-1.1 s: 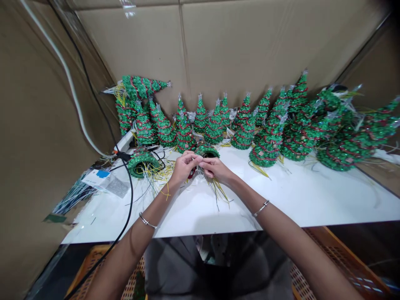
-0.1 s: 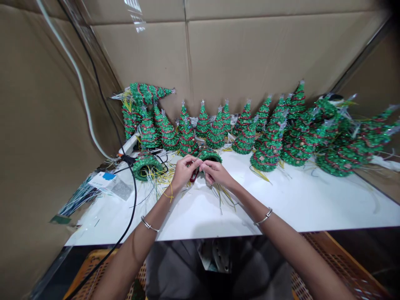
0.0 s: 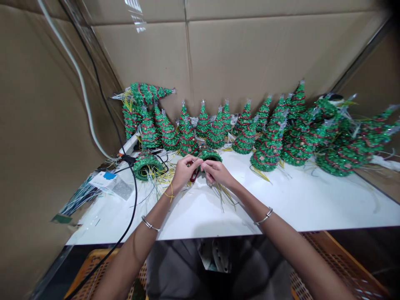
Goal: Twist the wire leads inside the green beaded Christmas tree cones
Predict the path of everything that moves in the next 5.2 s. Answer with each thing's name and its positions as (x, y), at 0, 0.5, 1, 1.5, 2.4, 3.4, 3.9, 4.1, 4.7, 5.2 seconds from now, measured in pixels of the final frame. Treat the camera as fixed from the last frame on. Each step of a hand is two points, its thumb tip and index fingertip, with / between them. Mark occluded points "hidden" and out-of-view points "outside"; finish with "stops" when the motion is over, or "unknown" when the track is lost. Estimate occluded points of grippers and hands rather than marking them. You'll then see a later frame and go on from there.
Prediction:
left hand: (202, 160)/(201, 165) (200, 167)/(200, 166) (198, 173)/(194, 179) (194, 175)/(195, 173) (194, 171)/(197, 171) (193, 170)/(198, 165) (198, 168)/(201, 176) (191, 166)/(196, 165) (200, 166)/(199, 171) (218, 171)/(218, 172)
right hand: (202, 164)/(202, 172) (204, 169)/(206, 176) (206, 175)/(202, 175) (207, 174)/(201, 173) (206, 172)/(202, 171) (206, 171)/(203, 170) (207, 172)/(204, 172) (207, 170)/(204, 171) (208, 169)/(206, 170) (222, 149)/(222, 153)

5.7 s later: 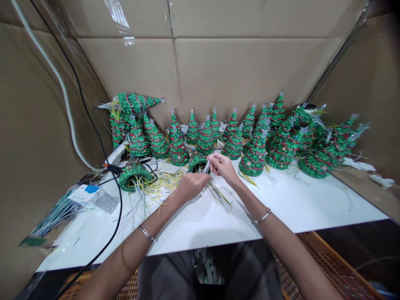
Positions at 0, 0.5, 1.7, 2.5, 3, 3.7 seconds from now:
green beaded Christmas tree cone with wire leads: (199, 165) (201, 164) (197, 162) (192, 160) (192, 164) (193, 166)
left hand: (207, 180)/(208, 181) (201, 171)/(201, 170) (203, 176)/(206, 169) (194, 168)/(193, 170) (191, 165)/(190, 165) (185, 161)/(186, 160)
right hand: (209, 157)/(208, 161) (211, 159)/(210, 168) (205, 173)/(211, 179) (192, 171)/(188, 168) (194, 170)/(193, 176) (196, 170)/(197, 177)

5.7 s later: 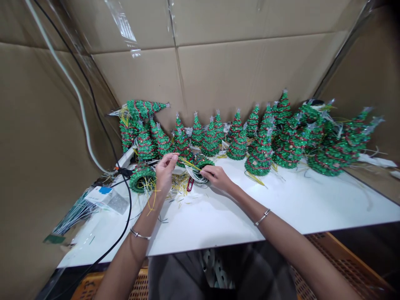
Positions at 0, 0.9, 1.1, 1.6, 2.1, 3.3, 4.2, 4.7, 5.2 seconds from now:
left hand: (177, 157)/(177, 156) (179, 155)/(176, 158) (179, 156)/(176, 159) (179, 153)/(175, 157) (180, 148)/(177, 155) (185, 153)/(185, 153) (189, 148)/(188, 149) (174, 137)/(171, 140) (197, 156)/(193, 151)
right hand: (201, 172)/(204, 179) (203, 173)/(206, 180) (203, 173)/(206, 180) (203, 173)/(206, 180) (204, 172)/(208, 180) (207, 169)/(208, 177) stops

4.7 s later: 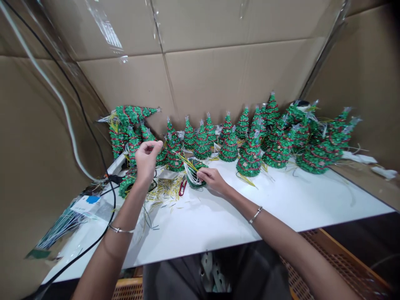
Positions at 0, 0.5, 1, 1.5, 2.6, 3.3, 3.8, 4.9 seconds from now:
left hand: (162, 143)/(159, 145) (186, 161)/(182, 156) (185, 156)/(185, 156) (185, 157)/(184, 159) (187, 154)/(187, 155) (195, 164)/(194, 160) (171, 151)/(170, 153) (198, 166)/(197, 168)

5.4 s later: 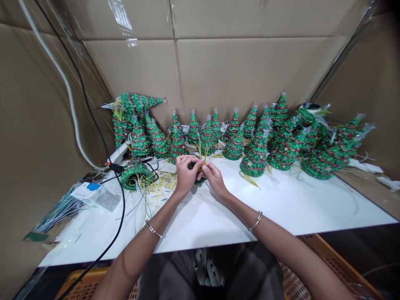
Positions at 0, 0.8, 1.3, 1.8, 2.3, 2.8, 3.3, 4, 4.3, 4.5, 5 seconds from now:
left hand: (202, 161)/(200, 164) (202, 161)/(200, 161) (196, 157)/(196, 159) (202, 163)/(203, 163) (200, 160)/(200, 163) (194, 156)/(194, 158) (205, 164)/(203, 166) (197, 156)/(196, 156) (194, 153)/(198, 153) (198, 156)/(200, 155) (199, 157)/(202, 159)
right hand: (203, 166)/(201, 168) (204, 166)/(201, 170) (206, 164)/(204, 166) (205, 165)/(203, 167) (206, 164)/(206, 167) (209, 164)/(211, 167) (207, 165)/(207, 167) (205, 165)/(205, 166) stops

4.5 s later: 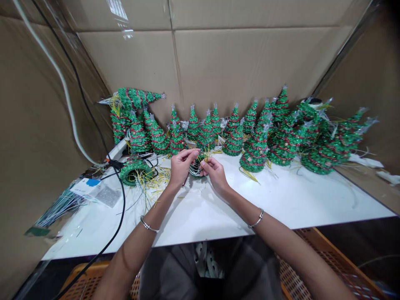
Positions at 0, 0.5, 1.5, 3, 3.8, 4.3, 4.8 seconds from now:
right hand: (202, 162)/(203, 164) (201, 163)/(203, 164) (202, 162)/(200, 164) (202, 163)/(198, 159) (201, 164)/(197, 158) (205, 159)/(201, 159) (202, 161)/(199, 166)

